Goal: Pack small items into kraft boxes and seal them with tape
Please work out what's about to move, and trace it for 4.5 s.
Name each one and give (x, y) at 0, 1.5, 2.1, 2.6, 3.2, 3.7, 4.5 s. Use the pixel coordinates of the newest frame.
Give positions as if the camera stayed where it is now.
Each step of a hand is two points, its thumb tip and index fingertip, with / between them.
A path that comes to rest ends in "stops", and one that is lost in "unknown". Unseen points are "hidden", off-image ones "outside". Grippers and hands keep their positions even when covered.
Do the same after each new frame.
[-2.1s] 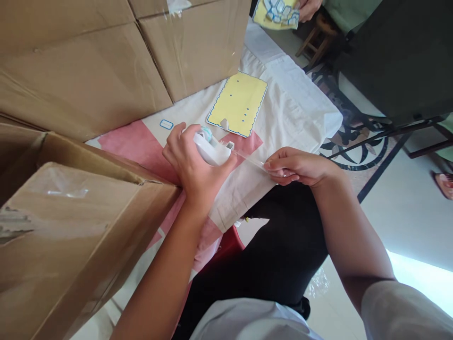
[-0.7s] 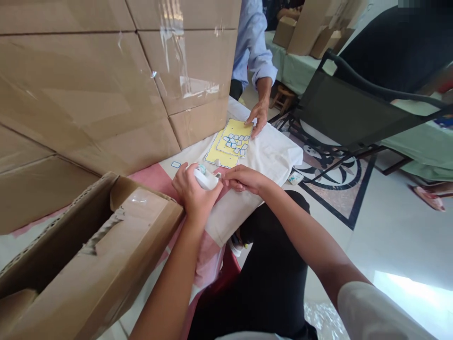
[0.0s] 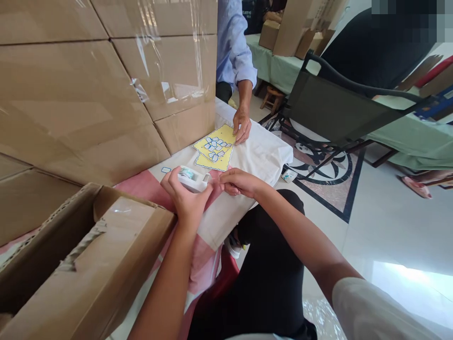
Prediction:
kraft box with torn flap: (81, 264) (81, 264) (114, 254) (110, 244) (118, 249) (111, 255) (111, 250)
clear tape strip: (214, 179) (209, 208) hidden hidden outside (19, 319) (35, 297)
left hand: (207, 183)/(181, 168) (203, 198)/(197, 186) unknown
right hand: (219, 184)/(223, 189) (211, 204)/(221, 212) (92, 283)/(70, 251) (60, 270)/(39, 253) (62, 265)/(39, 252) (65, 318)/(38, 262) (72, 312)/(42, 259)

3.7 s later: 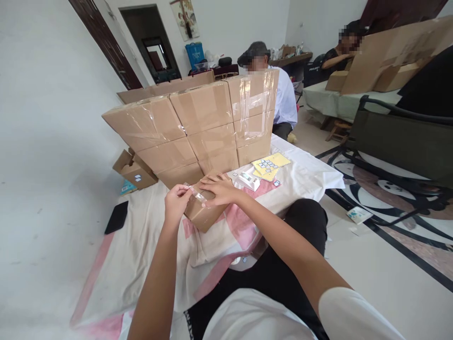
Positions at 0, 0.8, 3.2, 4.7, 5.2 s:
kraft box with torn flap: (206, 205) (206, 203) (216, 191) stops
clear tape strip: (198, 195) (198, 195) hidden (224, 178) (224, 178)
blue-edged label sticker: (276, 183) (276, 183) (258, 150) (268, 180) hidden
right hand: (202, 205)/(198, 188) (202, 207)/(198, 189) (262, 154)/(263, 156) (268, 176)/(268, 180) (274, 159)/(278, 167)

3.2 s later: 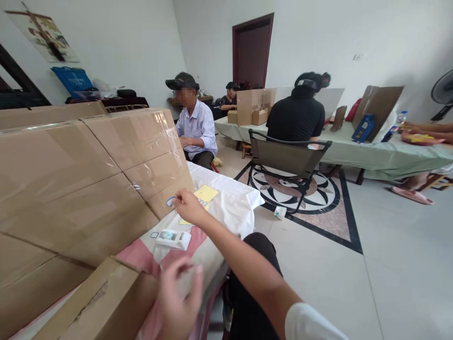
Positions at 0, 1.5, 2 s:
blue-edged label sticker: (171, 201) (198, 232) hidden
right hand: (178, 203)/(180, 206) (194, 227)/(196, 232) (194, 206)/(201, 213)

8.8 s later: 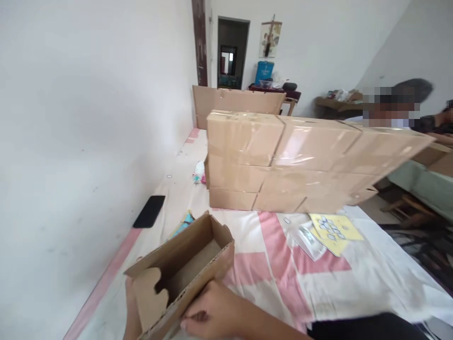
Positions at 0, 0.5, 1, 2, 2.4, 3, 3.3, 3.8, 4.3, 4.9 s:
small kraft box: (183, 274) (287, 273) (287, 273) (266, 264) (264, 262) (268, 253) (263, 253) stops
light blue packet: (183, 225) (226, 218) (253, 236) hidden hidden hidden hidden hidden hidden hidden
right hand: (184, 326)/(199, 328) (332, 335)/outside (379, 293)/(365, 305) (309, 269)/(295, 254) (301, 265)/(294, 245) (319, 236)/(319, 247) (310, 236)/(314, 245) (320, 249)/(330, 260) (324, 258)/(336, 267) (370, 282)/(363, 286)

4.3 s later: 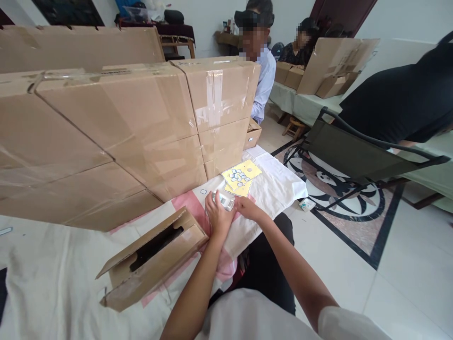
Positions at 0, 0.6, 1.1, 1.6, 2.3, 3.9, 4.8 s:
small kraft box: (154, 260) (154, 260) (150, 260) (155, 248) (157, 245) (159, 248) (156, 252)
clear tape strip: hidden (236, 221) (162, 274) (154, 249) (161, 235) (178, 240) (176, 241)
blue-edged label sticker: hidden hidden hidden hidden hidden (213, 231) (199, 233)
left hand: (233, 204)/(217, 192) (231, 221)/(233, 213) (168, 272)/(166, 271) (147, 258)/(146, 256) (151, 238)/(149, 233) (149, 240)/(146, 230) (149, 241)/(146, 232)
right hand: (235, 208)/(243, 209) (243, 224)/(244, 227) (183, 255)/(175, 227) (170, 257)/(161, 240) (170, 256)/(159, 242) (215, 229)/(217, 227) (204, 239)/(195, 233)

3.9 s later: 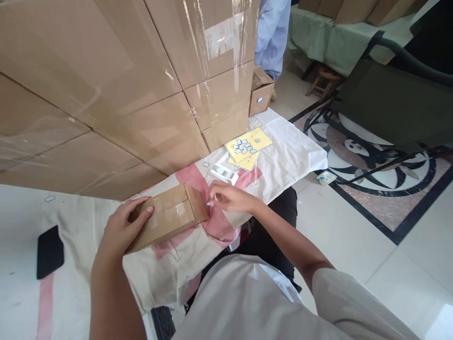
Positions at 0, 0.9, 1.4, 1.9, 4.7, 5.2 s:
small kraft box: (167, 215) (165, 218) (170, 216) hidden (289, 114) (267, 98)
blue-edged label sticker: (210, 203) (197, 204) hidden hidden hidden hidden
right hand: (212, 201)/(215, 199) (203, 210)/(195, 204) (189, 187)/(185, 184) (211, 188)/(212, 193) (332, 120)/(316, 126) (294, 96)/(289, 102)

